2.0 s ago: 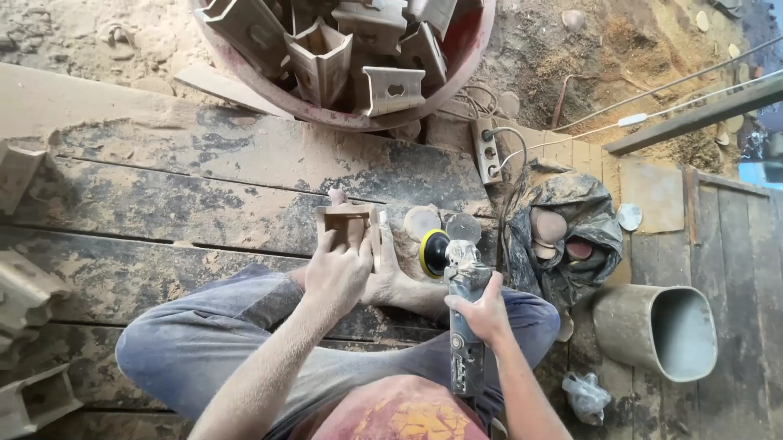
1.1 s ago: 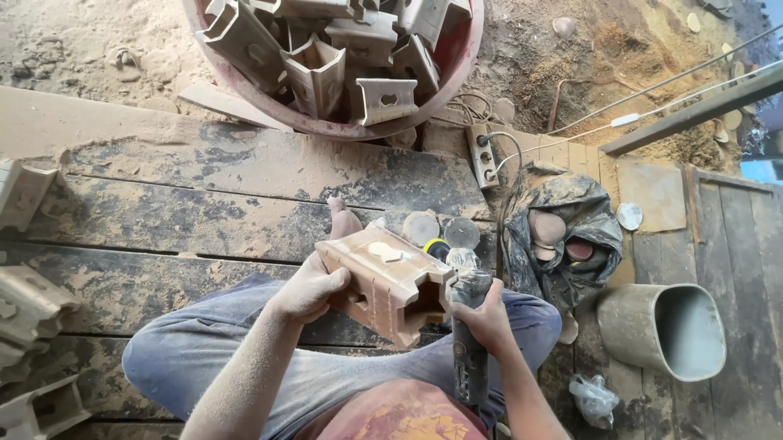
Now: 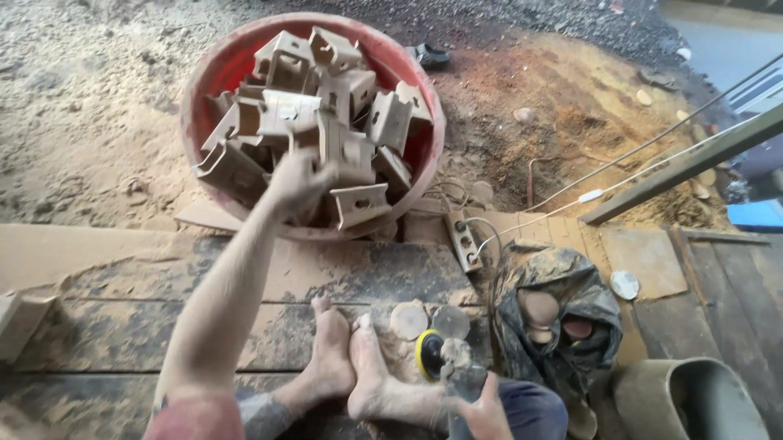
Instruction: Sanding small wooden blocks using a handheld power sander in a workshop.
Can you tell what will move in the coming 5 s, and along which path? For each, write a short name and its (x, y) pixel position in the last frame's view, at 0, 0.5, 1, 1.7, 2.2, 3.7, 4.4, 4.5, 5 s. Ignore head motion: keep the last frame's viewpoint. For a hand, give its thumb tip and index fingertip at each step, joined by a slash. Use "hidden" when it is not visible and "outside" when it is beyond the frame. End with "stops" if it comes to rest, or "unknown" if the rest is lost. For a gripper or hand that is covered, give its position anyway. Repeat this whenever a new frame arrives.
handheld power sander with yellow pad: (462, 385) (439, 386) (390, 389) outside (423, 377) (428, 377) (384, 379) stops
hollow carved wooden block: (345, 152) (375, 69) (281, 62) (281, 62) (281, 62) hidden hidden hidden hidden
hollow carved wooden block: outside outside outside outside outside (345, 346) (342, 348) (342, 349) (339, 355)
left hand: (338, 168)/(320, 179) (387, 99)/(358, 63) (136, 349)/(108, 340) outside outside/(59, 427) (356, 372)/(346, 363) stops

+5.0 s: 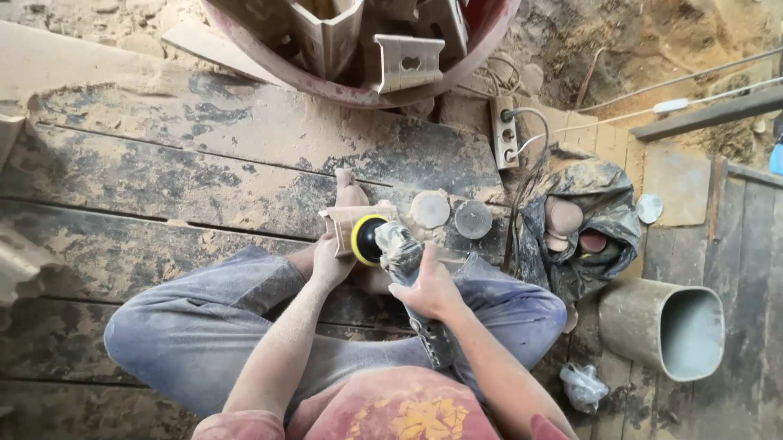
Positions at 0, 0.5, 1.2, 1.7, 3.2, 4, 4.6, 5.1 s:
handheld power sander with yellow pad: (405, 266) (420, 262) (411, 262) (398, 260) (469, 278) (476, 279) (480, 279) (485, 276)
hollow carved wooden block: (355, 229) (354, 224) (353, 221) (352, 224) (376, 221) (432, 295) (444, 305) (339, 7)
left hand: (367, 245)/(359, 237) (368, 243)/(356, 234) (364, 243)/(353, 237) (358, 242)/(353, 240) (376, 247)/(389, 216) (402, 316)/(409, 248) (413, 317)/(425, 218) outside/(312, 21)
right hand: (388, 288)/(423, 250) (400, 284)/(436, 249) (391, 285)/(423, 247) (385, 285)/(416, 245) (445, 289)/(485, 267) (453, 292)/(499, 267) (456, 293)/(505, 268) (465, 286)/(498, 274)

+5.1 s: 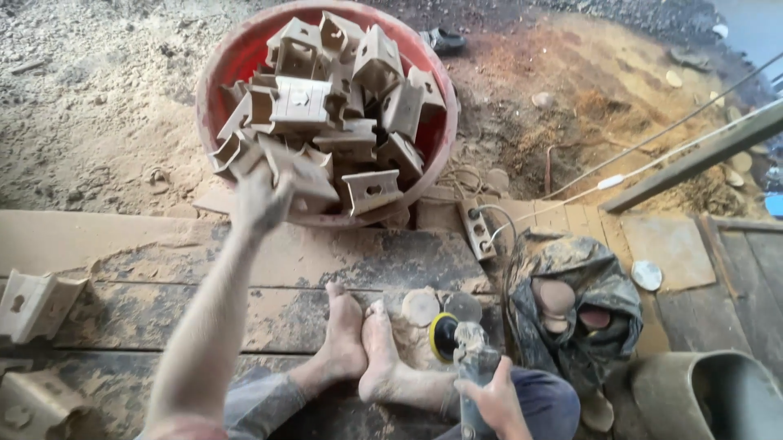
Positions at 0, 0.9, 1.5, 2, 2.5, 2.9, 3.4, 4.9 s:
handheld power sander with yellow pad: (477, 369) (407, 372) (320, 376) (447, 355) (449, 376) (459, 366) (415, 354) (402, 347)
hollow carved wooden block: (297, 175) (338, 37) (338, 37) (338, 37) hidden hidden hidden hidden
hollow carved wooden block: (43, 406) (43, 406) (27, 401) (105, 409) (251, 334) (352, 332) (352, 330) (348, 325)
left hand: (287, 168)/(284, 185) (240, 221)/(225, 202) (36, 408)/outside (122, 397)/(82, 403) (264, 328)/(250, 315) (352, 361)/(343, 330) (369, 356)/(358, 347) (367, 353)/(357, 344)

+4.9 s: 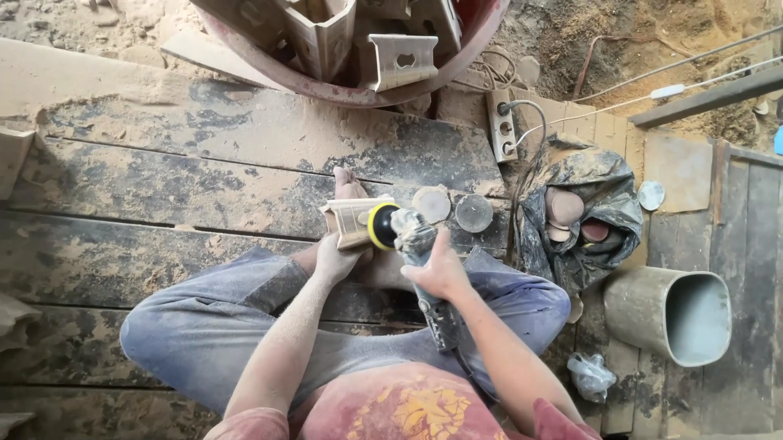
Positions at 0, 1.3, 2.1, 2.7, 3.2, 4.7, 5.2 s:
handheld power sander with yellow pad: (418, 251) (443, 254) (467, 272) (473, 275) (477, 276) hidden hidden
hollow carved wooden block: (357, 221) (361, 217) (355, 228) (403, 283) (408, 292) hidden outside
hollow carved wooden block: (13, 161) (13, 161) (13, 161) (13, 161) (13, 161) (13, 161) outside
left hand: (371, 250)/(360, 239) (371, 244)/(357, 232) (361, 266)/(370, 236) (393, 302)/(385, 287) (368, 255)/(382, 237) outside (21, 186)/outside
right hand: (399, 276)/(434, 240) (426, 271)/(462, 241) (446, 286)/(482, 259) (449, 287)/(491, 261) (454, 292)/(492, 265) unknown

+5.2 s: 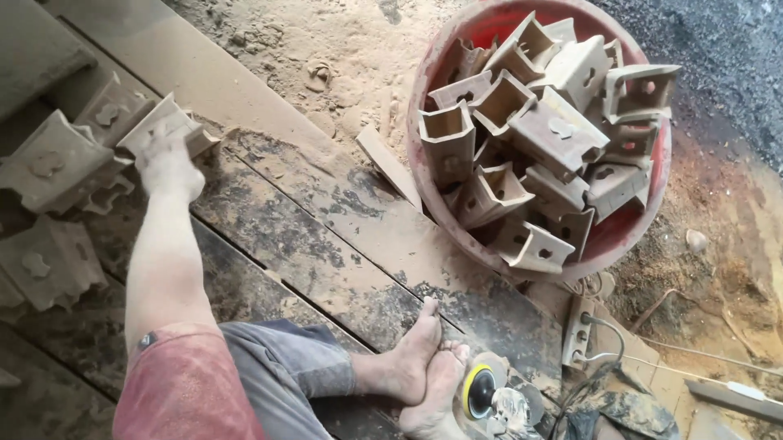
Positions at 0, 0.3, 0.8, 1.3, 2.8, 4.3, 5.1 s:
handheld power sander with yellow pad: hidden hidden outside outside (470, 427) (475, 431) (491, 432)
hollow carved wooden block: (168, 132) (156, 136) (341, 243) (433, 360) (417, 351) stops
left hand: (185, 175)/(184, 138) (192, 128)/(192, 121) (330, 243)/(316, 236) (419, 386)/(415, 359) (412, 382)/(407, 364) (417, 384)/(413, 362) (423, 384)/(417, 360)

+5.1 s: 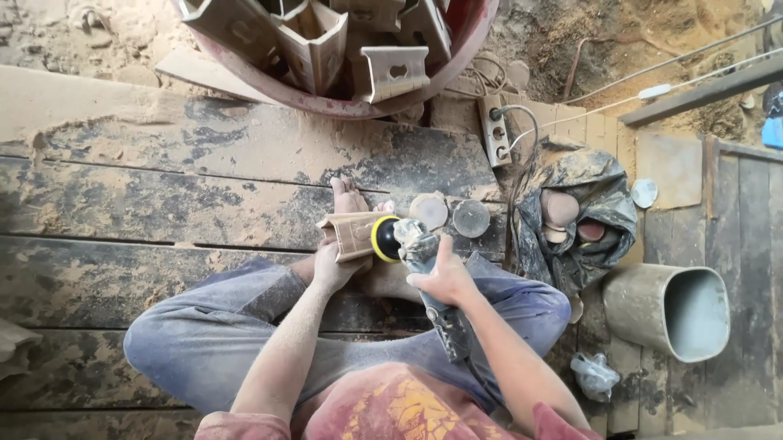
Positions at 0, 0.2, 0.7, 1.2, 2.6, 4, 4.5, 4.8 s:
handheld power sander with yellow pad: (422, 257) (402, 265) (456, 272) (470, 283) (480, 280) hidden hidden hidden
hollow carved wooden block: (355, 233) (356, 235) (359, 232) (347, 247) (338, 69) outside outside outside
left hand: (375, 257)/(364, 241) (370, 261)/(361, 248) (367, 258)/(360, 244) (358, 280)/(367, 269) (318, 80)/(315, 92) outside (336, 117)/(325, 108) (88, 249)/(68, 240)
right hand: (406, 281)/(438, 241) (388, 291)/(414, 250) (436, 290)/(470, 259) (446, 295)/(483, 269) (461, 293)/(495, 270) unknown

